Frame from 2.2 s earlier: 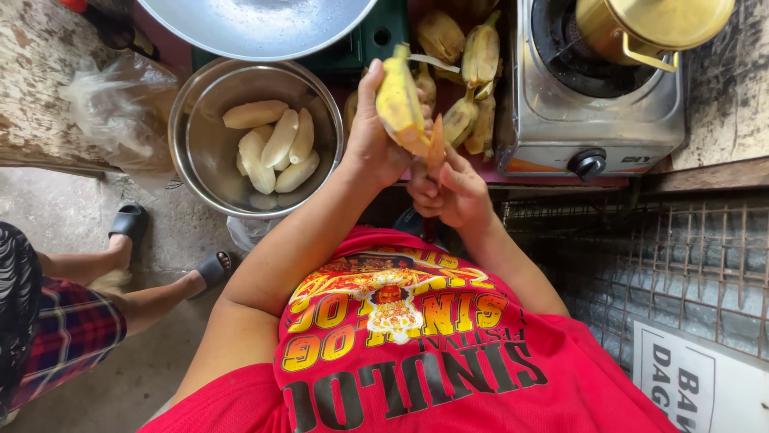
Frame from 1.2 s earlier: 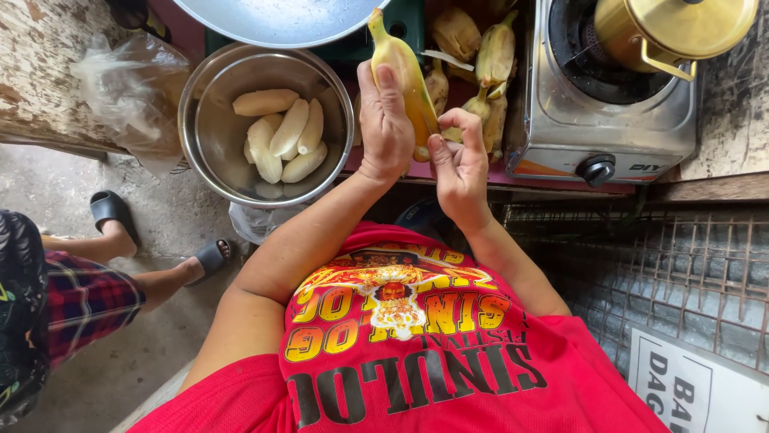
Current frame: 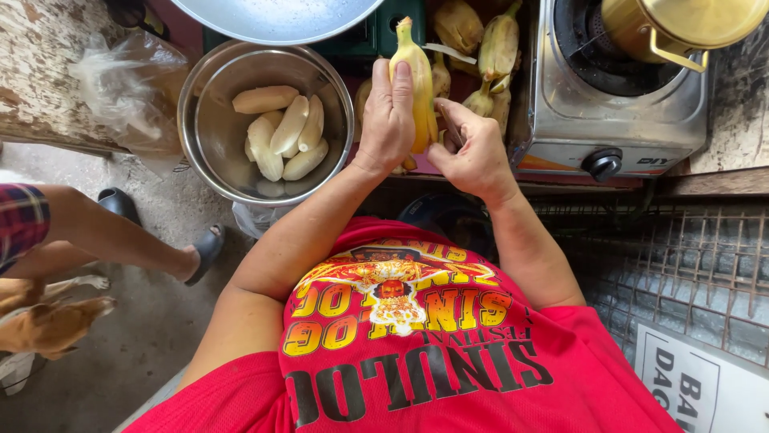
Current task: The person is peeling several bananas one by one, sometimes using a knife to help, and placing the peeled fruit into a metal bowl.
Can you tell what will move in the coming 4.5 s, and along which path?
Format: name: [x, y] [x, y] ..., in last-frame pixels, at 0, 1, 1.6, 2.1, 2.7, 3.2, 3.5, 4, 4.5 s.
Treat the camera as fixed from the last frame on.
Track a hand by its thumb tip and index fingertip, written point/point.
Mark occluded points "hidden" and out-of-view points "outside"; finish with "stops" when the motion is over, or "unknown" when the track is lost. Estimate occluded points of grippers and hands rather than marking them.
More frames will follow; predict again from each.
kitchen knife with dark handle: [440, 124] hidden [493, 75] [494, 72] [488, 64] outside [372, 131] [362, 134] [362, 131]
yellow banana: [413, 90] [432, 100] [420, 115] [400, 105] [359, 109] [239, 90] [260, 78] hidden hidden
splayed yellow banana peel: hidden hidden hidden hidden [438, 115] [507, 50] stops
left hand: [400, 67]/[403, 87] [441, 128]/[423, 81] [426, 135]/[433, 103] [430, 115]/[398, 85] [361, 75]/[381, 73] [267, 107]/[235, 84] [253, 93]/[254, 58] [264, 90]/[269, 70] [281, 165]/[274, 128]
right hand: [430, 143]/[423, 102] [447, 110]/[443, 78] [447, 101]/[446, 95] [431, 103]/[432, 97] [446, 96]/[436, 84] [495, 25]/outside [359, 145]/[371, 117] [345, 146]/[364, 126] [343, 146]/[358, 119]

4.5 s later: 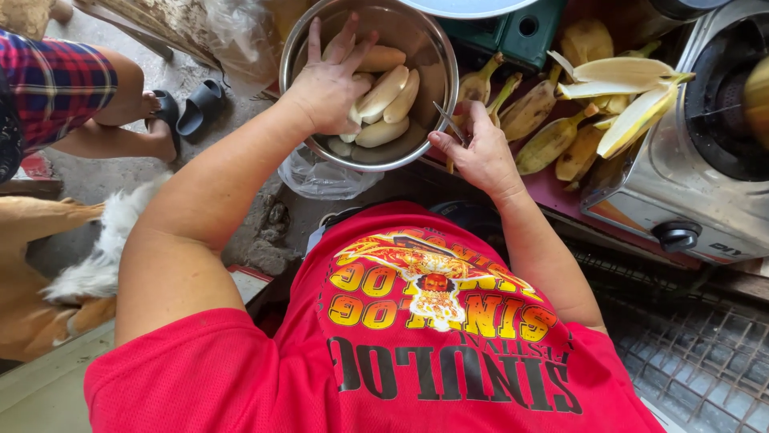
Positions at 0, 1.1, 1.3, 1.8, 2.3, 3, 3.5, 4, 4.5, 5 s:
kitchen knife with dark handle: [454, 127] [545, 162] [524, 166] hidden hidden hidden [586, 76] hidden hidden hidden
splayed yellow banana peel: [627, 96] [627, 96] [627, 96] [627, 96] [627, 96] [647, 67] [528, 164] [562, 149] [562, 149] hidden
yellow-green banana peel: [547, 144] [547, 144] [547, 144] [540, 150] [589, 151] [589, 151] [589, 151] hidden hidden hidden
dark yellow banana peel: [586, 42] [586, 42] [586, 42] [586, 42] [586, 42] [586, 42] [584, 45] [730, 113] [571, 191] [556, 140]
left hand: [355, 132]/[361, 93] [456, 114]/[459, 67] [506, 155]/[513, 131] [543, 164]/[532, 132] [556, 122]/[579, 84] [614, 40]/[633, 12] [490, 150]/[505, 133] [551, 105]/[553, 87] [552, 105]/[595, 64] [591, 75]/[656, 2]
right hand: [432, 136]/[453, 114] [527, 155]/[560, 149] [518, 168]/[560, 148] [557, 177]/[576, 171] [552, 164]/[566, 166] [572, 174]/[601, 159] [567, 70]/[591, 55] [722, 146]/[736, 138] [565, 213]/[583, 204] [540, 170]/[564, 148]

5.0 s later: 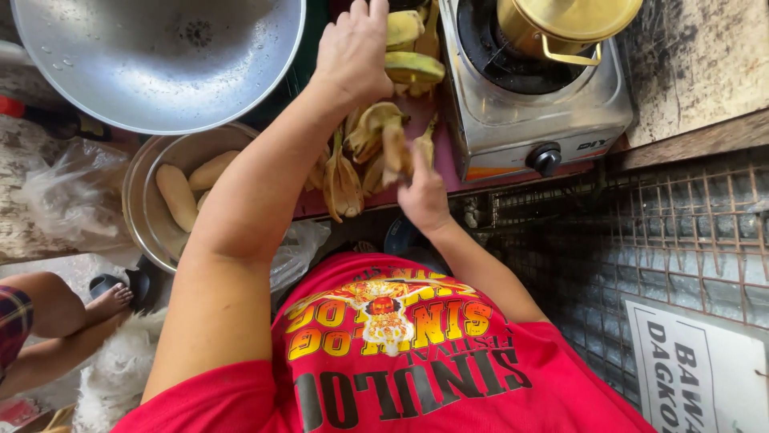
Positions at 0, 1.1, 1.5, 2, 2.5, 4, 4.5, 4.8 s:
kitchen knife with dark handle: hidden [406, 149] [406, 147] [407, 146] [386, 184] [376, 155] [384, 158] [403, 142]
yellow banana: [402, 28] [365, 116] [355, 124] [356, 128] [350, 138] [345, 141] [350, 141] [336, 134]
left hand: [381, 83]/[381, 12] [349, 110]/[357, 105] [338, 122]/[347, 110] [338, 127]/[339, 113] [330, 97]/[360, 125] [339, 138]/[350, 125] [351, 149]/[355, 131] [324, 119]/[335, 126]
right hand: [402, 172]/[404, 146] [406, 164]/[419, 119] [399, 164]/[409, 119] [413, 147]/[405, 116] [398, 181]/[373, 159] [380, 156]/[380, 158] [382, 134]/[382, 148] [380, 157]/[367, 136]

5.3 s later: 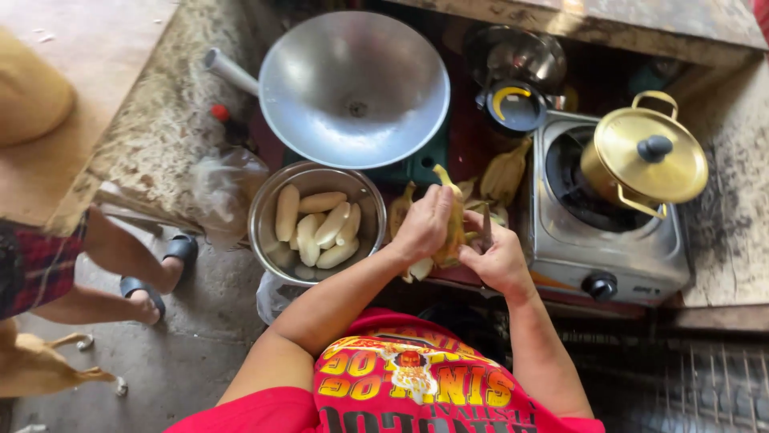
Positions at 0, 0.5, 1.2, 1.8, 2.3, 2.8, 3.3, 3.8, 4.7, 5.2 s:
kitchen knife with dark handle: [487, 231] [508, 201] [496, 197] [492, 203] [490, 189] [515, 224] [534, 251] [522, 242] [495, 222] [478, 238]
yellow banana: [449, 219] [464, 218] [440, 221] [437, 218] [386, 211] [320, 200] [332, 203] stops
greenish spotted banana: hidden hidden hidden hidden hidden [474, 228] [468, 222] [447, 209] [455, 208] [454, 212]
splayed yellow banana peel: hidden hidden hidden hidden [452, 222] [475, 199] [493, 181] stops
left hand: [451, 190]/[447, 204] [475, 232]/[454, 196] [436, 197]/[453, 218] [454, 232]/[440, 198] [396, 196]/[402, 183] [325, 208]/[314, 184] [402, 225]/[402, 229] [446, 204]/[447, 198] [453, 211]/[455, 200] [440, 189]/[461, 206]
right hand: [455, 247]/[456, 211] [486, 208]/[484, 203] [458, 213]/[464, 206] [458, 213]/[456, 209] [453, 210]/[448, 202] unknown

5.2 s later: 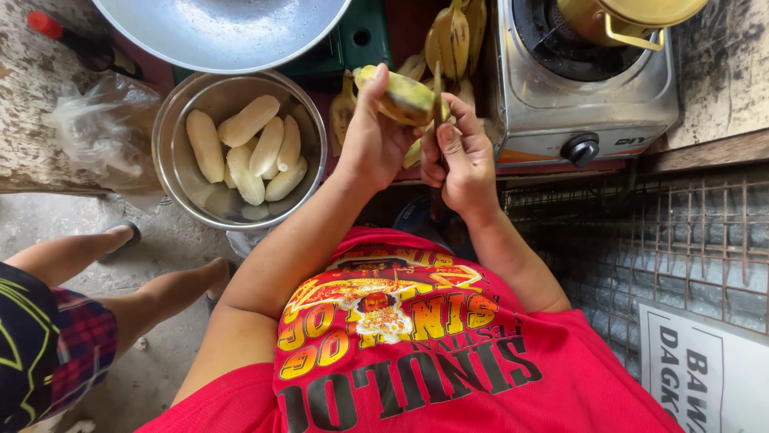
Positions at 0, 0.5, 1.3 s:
kitchen knife with dark handle: [437, 126] [417, 130] hidden
greenish spotted banana: [402, 97] [383, 92] [385, 95]
left hand: [378, 69]/[411, 88] [374, 64]/[382, 72] [352, 81]/[378, 66]
right hand: [444, 129]/[433, 100] [426, 146]/[421, 104] [411, 139]/[415, 131]

